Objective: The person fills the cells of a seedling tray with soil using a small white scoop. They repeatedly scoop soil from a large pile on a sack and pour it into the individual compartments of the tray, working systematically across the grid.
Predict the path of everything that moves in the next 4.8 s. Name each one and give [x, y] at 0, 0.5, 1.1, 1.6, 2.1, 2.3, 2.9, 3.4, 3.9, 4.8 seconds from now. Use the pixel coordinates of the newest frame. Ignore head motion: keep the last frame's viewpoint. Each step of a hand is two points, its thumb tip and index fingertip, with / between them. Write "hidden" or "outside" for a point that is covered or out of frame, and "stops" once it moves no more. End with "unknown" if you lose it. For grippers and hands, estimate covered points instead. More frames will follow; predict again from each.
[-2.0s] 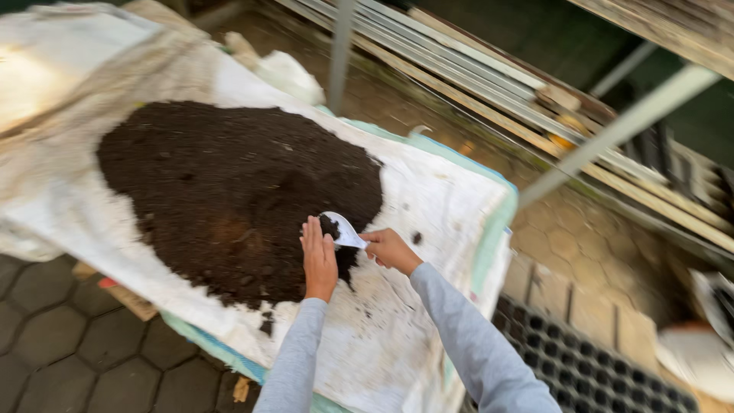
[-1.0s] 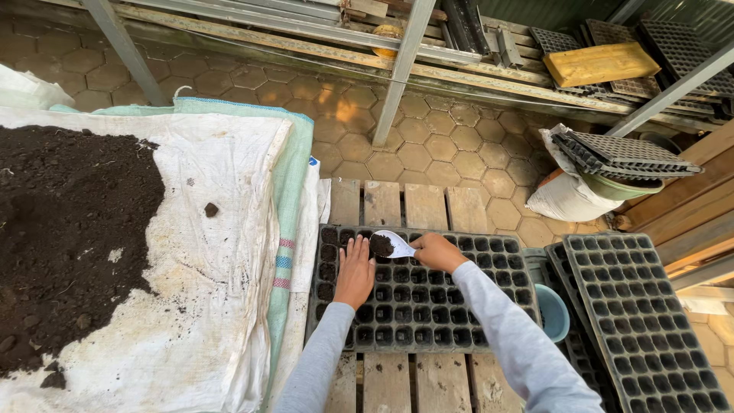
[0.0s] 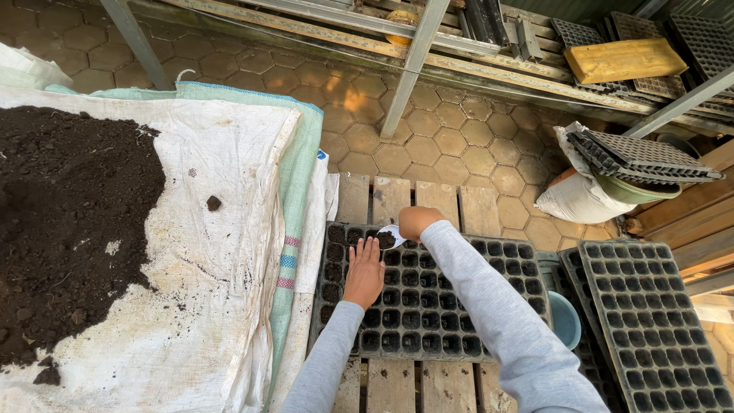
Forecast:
small white plastic scoop: [392, 236] [390, 236] [381, 232] [386, 230] [377, 217] [309, 197] [60, 202] [99, 223] [139, 215] [411, 255]
left hand: [381, 261]/[374, 239] [379, 263]/[373, 240] [378, 264]/[374, 242] [377, 264]/[373, 244] [371, 260]/[361, 232] [306, 241]/[281, 215] [72, 258]/[21, 258] [79, 254]/[35, 250] [107, 231]/[79, 217] [388, 288]/[377, 262]
right hand: [414, 234]/[416, 238] [407, 229]/[409, 229] [395, 229]/[396, 228] [406, 239]/[404, 225] [403, 236]/[396, 218] [345, 220]/[332, 197] [109, 207]/[83, 190] [126, 229]/[118, 221] [173, 222]/[161, 215] [439, 264]/[420, 256]

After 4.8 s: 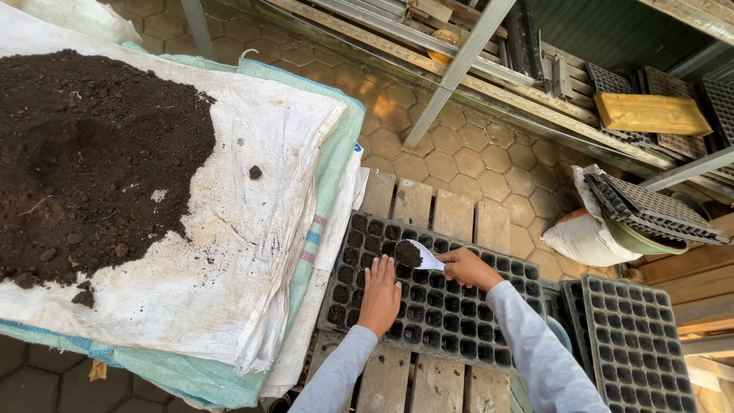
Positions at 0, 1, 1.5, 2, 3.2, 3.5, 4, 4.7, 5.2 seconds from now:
small white plastic scoop: [422, 257] [413, 244] [417, 242] [414, 227] [419, 240] [416, 243] [411, 243] [345, 206] [164, 173]
left hand: [397, 283]/[389, 258] [406, 281]/[397, 254] [403, 277]/[391, 253] [392, 265]/[383, 243] [389, 261]/[381, 236] [388, 263]/[383, 242] [385, 265]/[379, 243] [325, 228]/[306, 204] [119, 217]/[75, 210]
right hand: [448, 268]/[430, 259] [435, 253]/[428, 245] [442, 251]/[433, 242] [439, 237]/[429, 229] [444, 251]/[434, 240] [444, 254]/[433, 243] [438, 252]/[426, 240] [379, 220]/[365, 207] [199, 177]/[187, 165]

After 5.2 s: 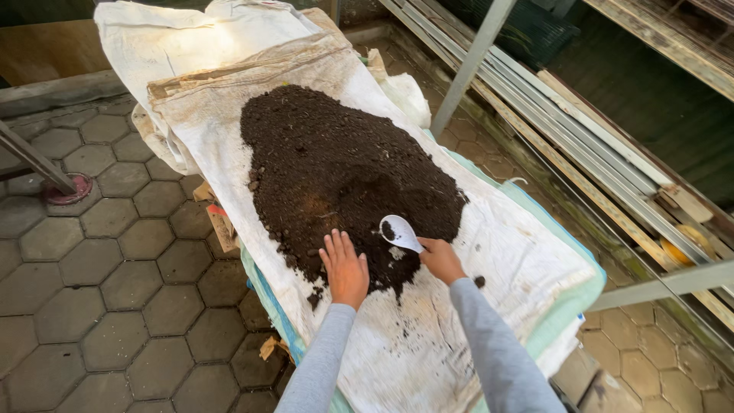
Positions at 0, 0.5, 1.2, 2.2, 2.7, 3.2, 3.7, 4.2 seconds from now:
small white plastic scoop: [401, 234] [363, 232] [407, 251] outside outside stops
left hand: [362, 254]/[342, 232] [352, 244]/[334, 224] [375, 247]/[364, 227] outside outside outside outside outside
right hand: [425, 254]/[419, 238] [378, 246]/[373, 238] [430, 273]/[418, 260] outside outside outside outside outside

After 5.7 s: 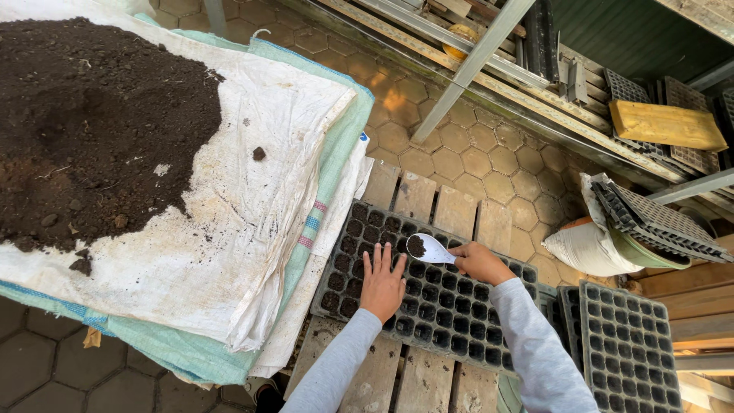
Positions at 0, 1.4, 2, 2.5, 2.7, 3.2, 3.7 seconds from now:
small white plastic scoop: [431, 250] [330, 195] [130, 146] [110, 146] [109, 143] [243, 190] [405, 276]
left hand: [402, 281]/[400, 255] [283, 206]/[261, 189] [86, 172]/[41, 165] [97, 168]/[55, 156] [87, 155]/[53, 141] [180, 193]/[192, 173] [370, 293]/[368, 276]
right hand: [458, 261]/[446, 252] [364, 214]/[349, 198] [156, 150]/[150, 141] [140, 157]/[133, 149] [143, 157]/[133, 148] [283, 207]/[265, 193] [429, 291]/[417, 278]

